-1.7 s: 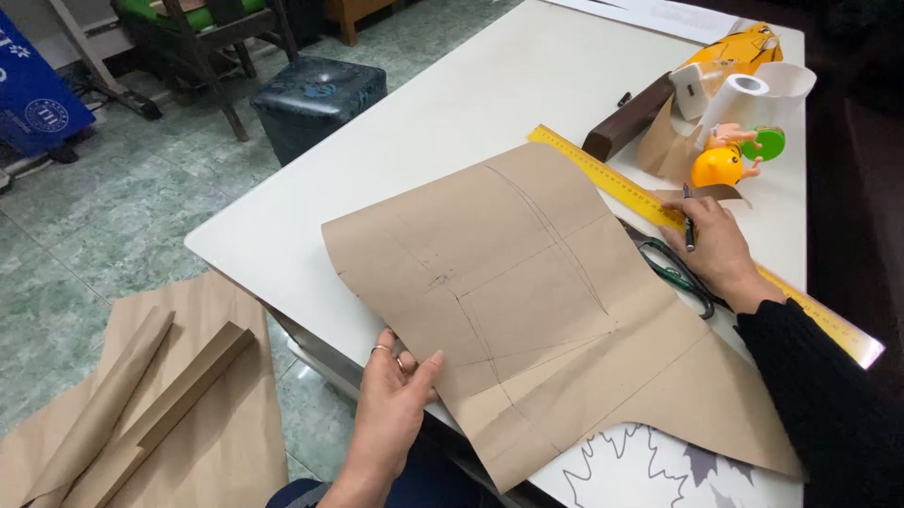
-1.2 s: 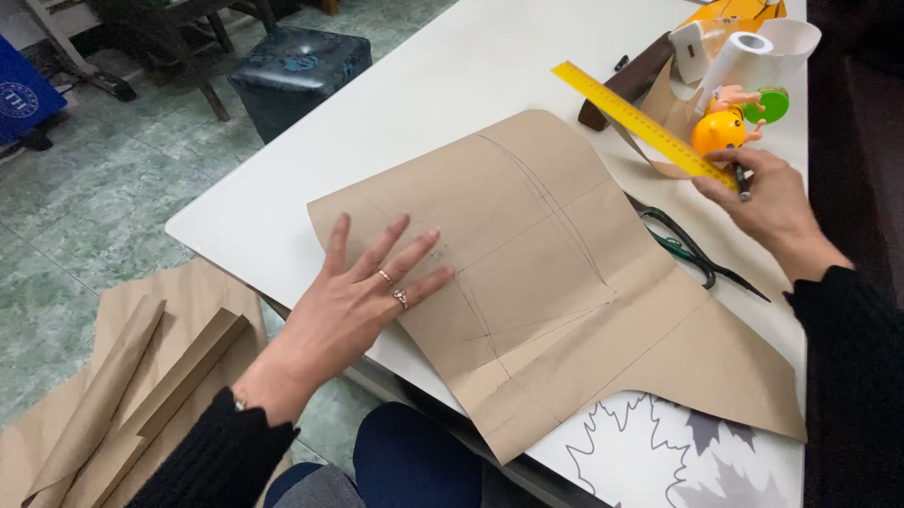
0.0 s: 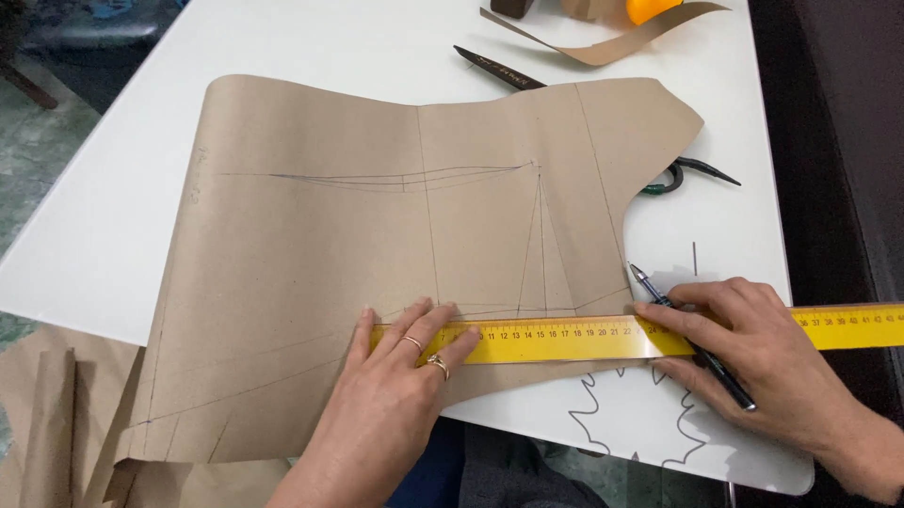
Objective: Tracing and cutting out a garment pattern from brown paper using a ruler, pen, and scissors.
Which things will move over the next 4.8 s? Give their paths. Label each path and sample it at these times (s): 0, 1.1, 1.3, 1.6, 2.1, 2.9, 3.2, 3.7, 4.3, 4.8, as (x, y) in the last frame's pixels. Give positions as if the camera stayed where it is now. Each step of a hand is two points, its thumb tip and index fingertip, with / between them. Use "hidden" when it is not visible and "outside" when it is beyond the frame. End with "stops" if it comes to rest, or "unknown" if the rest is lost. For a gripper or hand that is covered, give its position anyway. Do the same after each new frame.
long yellow ruler: (671, 334) (653, 314) (649, 310) (650, 308) (648, 306) (648, 306) (647, 304) (650, 306) stops
black pen: (694, 339) (682, 313) (683, 313) (683, 313) (683, 313) (684, 312) (684, 313) (681, 311) (702, 289) (611, 270)
left hand: (426, 377)/(470, 333) (497, 356)/(515, 319) (493, 349)/(513, 316) (493, 344)/(511, 316) (495, 354)/(514, 315) (494, 343)/(513, 315) (496, 336)/(511, 313) (521, 358)/(514, 315) (542, 360)/(562, 313) (560, 363)/(564, 313)
right hand: (658, 367)/(637, 306) (625, 353)/(630, 311) (624, 352)/(631, 314) (625, 349)/(632, 313) (624, 352)/(632, 310) (627, 348)/(634, 311) (628, 349)/(636, 313) (625, 347)/(632, 310) (676, 292)/(646, 261) (578, 280)/(556, 285)

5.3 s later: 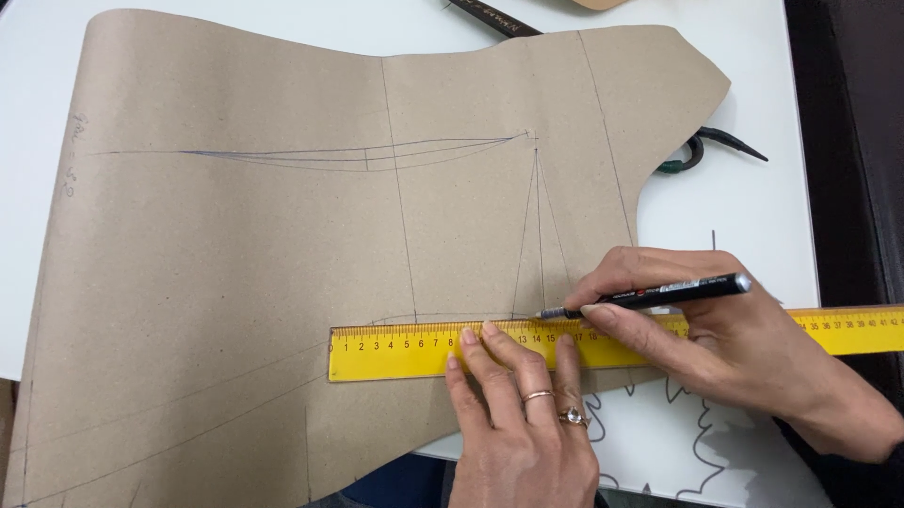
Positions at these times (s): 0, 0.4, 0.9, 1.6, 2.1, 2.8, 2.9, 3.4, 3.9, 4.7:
long yellow ruler: (682, 340) (682, 340) (682, 340) (668, 343) (651, 342) stops
black pen: (643, 298) (662, 302) (690, 303) (619, 324) (616, 321) (616, 320) (616, 320) (617, 317) (617, 317) (619, 292)
left hand: (562, 390)/(564, 332) (562, 390)/(563, 328) (563, 392)/(565, 331) (434, 399)/(430, 358) (387, 398)/(404, 355) (379, 391)/(399, 352) (377, 391)/(399, 354) (377, 391)/(399, 354) (381, 396)/(401, 353) (382, 398)/(401, 354)
right hand: (590, 310)/(566, 316) (604, 312)/(585, 323) (627, 313)/(606, 323) (580, 384)/(559, 333) (570, 377)/(559, 329) (570, 379)/(557, 324) (570, 377)/(557, 325) (572, 376)/(558, 325) (572, 375)/(558, 324) (581, 303)/(546, 304)

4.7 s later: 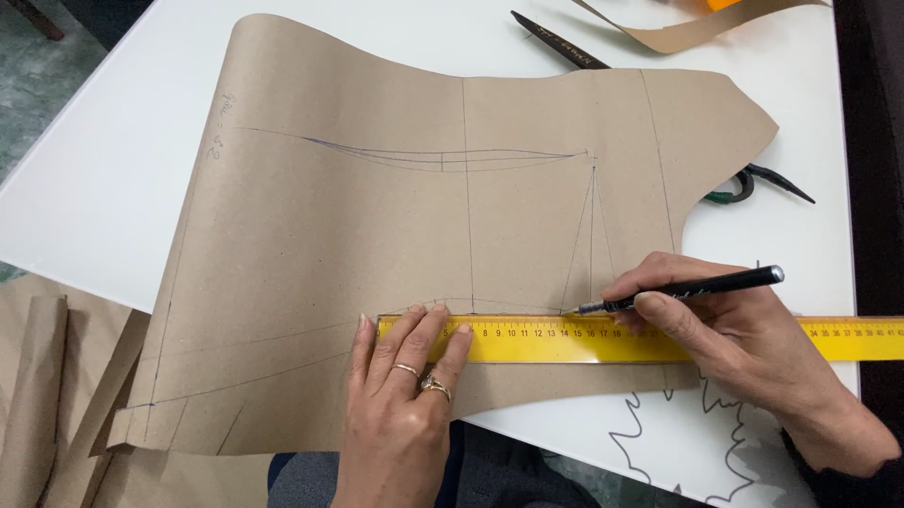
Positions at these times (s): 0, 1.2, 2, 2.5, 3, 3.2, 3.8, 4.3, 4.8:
brown paper garment pattern: (442, 243) (442, 243) (442, 243) (442, 243) (435, 255) (299, 232) (425, 230) (426, 240) (434, 245)
long yellow ruler: (699, 339) (704, 341) (693, 314) (695, 305) (714, 297) (722, 274) (710, 243) (708, 237) (700, 224)
black pen: (675, 291) (600, 316) (585, 277) (593, 265) (620, 250) (666, 223) (678, 201) (682, 185) (665, 157)
left hand: (443, 366)/(466, 328) (474, 394)/(465, 375) (461, 433)/(436, 368) (174, 193)/(121, 146) (244, 206)/(177, 104) (54, 267)/outside (363, 420)/(316, 353) (191, 340)/(139, 191) (255, 405)/(222, 353)
right hand: (639, 297)/(603, 298) (575, 378)/(560, 337) (601, 333)/(540, 268) (587, 300)/(544, 256) (627, 293)/(570, 240) (610, 258)/(615, 206) (636, 220)/(643, 172) (633, 201)/(660, 151) (631, 166)/(638, 127)

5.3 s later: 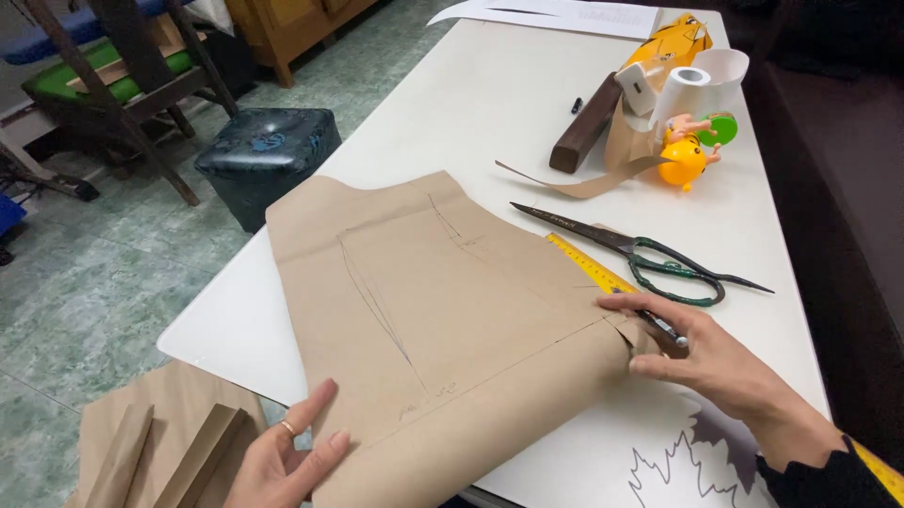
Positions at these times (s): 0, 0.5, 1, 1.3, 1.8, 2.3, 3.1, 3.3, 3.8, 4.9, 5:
brown paper garment pattern: (445, 332) (466, 370) (469, 382) (426, 359) stops
black pen: (653, 320) (633, 362) (711, 313) (531, 244) (512, 245) (508, 249) (507, 257) (507, 256) (509, 257) (517, 260) (517, 261)
left hand: (340, 438)/(331, 385) (342, 420)/(322, 369) (479, 333)/(433, 269) (485, 340)/(435, 269) (433, 293)/(440, 262) (441, 298)/(431, 227) (444, 285)/(427, 227) stops
right hand: (629, 367)/(600, 305) (602, 386)/(590, 373) (670, 304)/(638, 315) (534, 215)/(502, 241) (493, 253)/(490, 253) (485, 261)/(480, 256) (491, 264)/(480, 263) (489, 263)/(478, 261) (490, 260)/(481, 262) (491, 272)/(482, 272) (490, 275)/(483, 274)

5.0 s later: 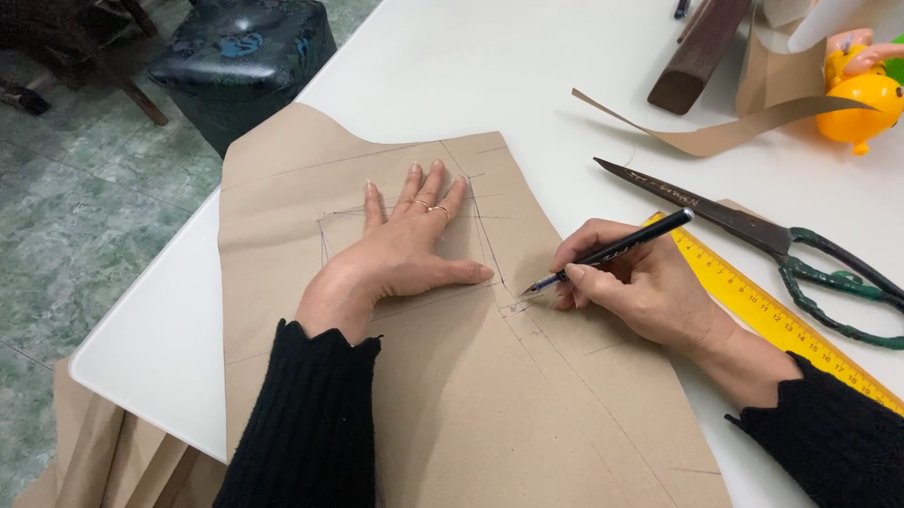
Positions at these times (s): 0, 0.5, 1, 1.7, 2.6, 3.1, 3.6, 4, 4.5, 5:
black pen: (607, 251) (605, 258) (606, 257) (606, 256) (608, 255) (608, 256) (603, 251) (597, 241) (599, 234) (736, 380)
left hand: (490, 275)/(461, 182) (493, 274)/(462, 182) (493, 275)/(461, 181) (489, 276)/(463, 181) (486, 275)/(464, 180) (487, 273)/(464, 180) (485, 270)/(460, 176) (479, 264)/(459, 173) stops
right hand: (565, 270)/(549, 264) (564, 276)/(548, 274) (566, 277)/(548, 274) (567, 276)/(548, 273) (568, 274)/(548, 274) (567, 275)/(548, 273) (565, 268)/(546, 266) (560, 250)/(533, 244) (566, 231)/(533, 223) (671, 416)/(678, 363)

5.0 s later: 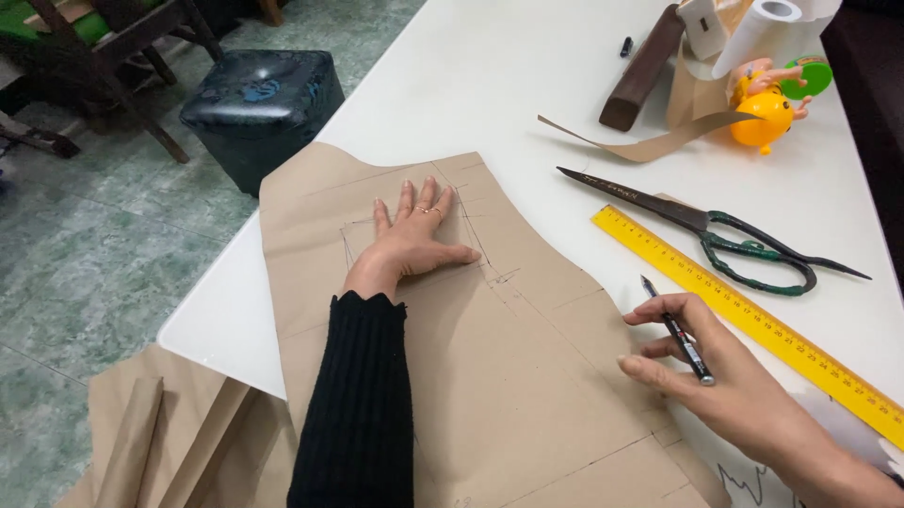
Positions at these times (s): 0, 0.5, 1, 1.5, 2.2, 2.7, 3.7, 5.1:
brown paper garment pattern: (473, 374) (529, 397) (563, 412) (556, 399) (558, 394) (567, 400) (634, 487) (611, 441)
black pen: (677, 330) (703, 315) (744, 264) (730, 348) (874, 390) (842, 370) (760, 318) (694, 304)
left hand: (475, 257)/(451, 189) (489, 305)/(465, 246) (535, 347)/(460, 275) (529, 317)/(455, 259) (514, 295)/(442, 245) (511, 290)/(438, 243) outside/(628, 422) outside/(630, 380)
right hand: (630, 362)/(636, 324) (679, 364)/(677, 331) (708, 279)/(693, 276) (724, 456)/(679, 378) (898, 493)/(841, 370) outside/(849, 423) (799, 304)/(709, 291) (648, 326)/(642, 324)

